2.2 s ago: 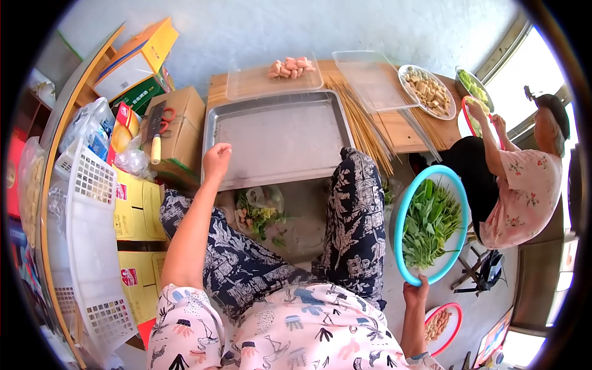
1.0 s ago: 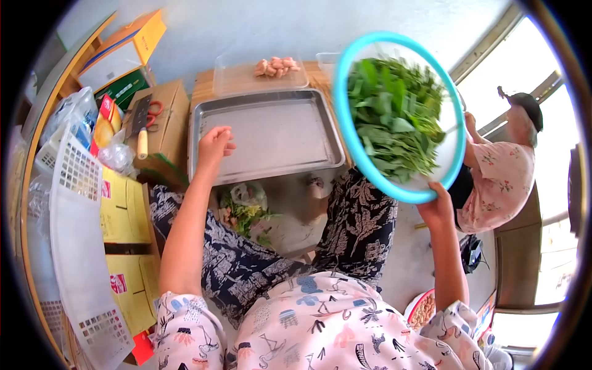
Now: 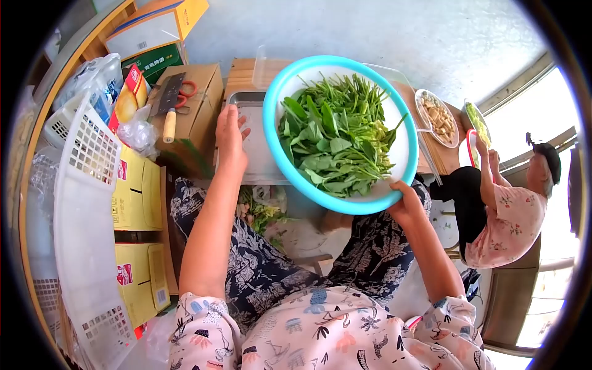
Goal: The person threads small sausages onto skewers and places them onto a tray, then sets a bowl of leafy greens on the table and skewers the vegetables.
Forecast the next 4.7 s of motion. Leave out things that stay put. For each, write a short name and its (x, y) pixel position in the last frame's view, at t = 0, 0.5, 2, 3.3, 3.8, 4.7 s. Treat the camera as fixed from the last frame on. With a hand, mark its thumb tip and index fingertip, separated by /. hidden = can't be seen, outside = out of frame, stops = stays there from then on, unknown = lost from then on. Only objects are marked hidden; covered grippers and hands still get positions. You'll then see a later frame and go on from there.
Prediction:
blue-rimmed bowl of leafy greens: (340, 134) (287, 161) (283, 139) stops
thin metal skewer: hidden hidden hidden hidden (394, 151) (318, 200)
left hand: (231, 107)/(234, 106) (189, 111)/(195, 107) (243, 108)/(242, 102) (268, 107)/(268, 103) (269, 106)/(269, 103) (274, 110)/(285, 112)
right hand: (393, 183)/(387, 178) (348, 194)/(344, 192) (406, 180)/(404, 179) (402, 178)/(401, 179) (405, 174)/(403, 176) (338, 222)/(340, 230)

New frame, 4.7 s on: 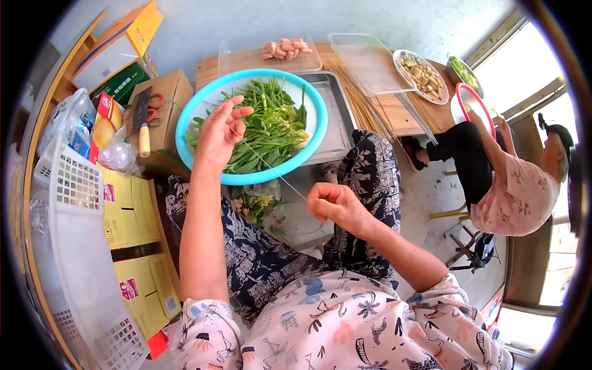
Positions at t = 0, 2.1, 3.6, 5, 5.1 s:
thin metal skewer: (287, 183) hidden (341, 150) (352, 175) (352, 183)
handful of leafy green stems: hidden (219, 120) (220, 140) (182, 114) (203, 140)
left hand: (227, 102)/(242, 100) (200, 102)/(205, 93) (253, 128)/(249, 120) (112, 59)/(126, 50) (133, 56)/(155, 46)

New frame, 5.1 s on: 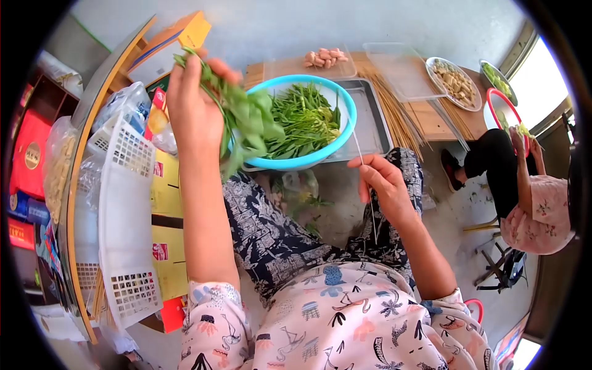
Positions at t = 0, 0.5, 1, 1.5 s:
thin metal skewer: (362, 162) (344, 162) (347, 168) (338, 186)
handful of leafy green stems: (239, 113) (297, 195) (303, 204) (309, 202)
left hand: (193, 56)/(207, 52) (297, 151)/(301, 147) (304, 163)/(302, 158) (312, 164)/(310, 159)
right hand: (365, 167)/(353, 168) (352, 189)/(341, 191) (360, 189)/(342, 188) (357, 207)/(344, 197)

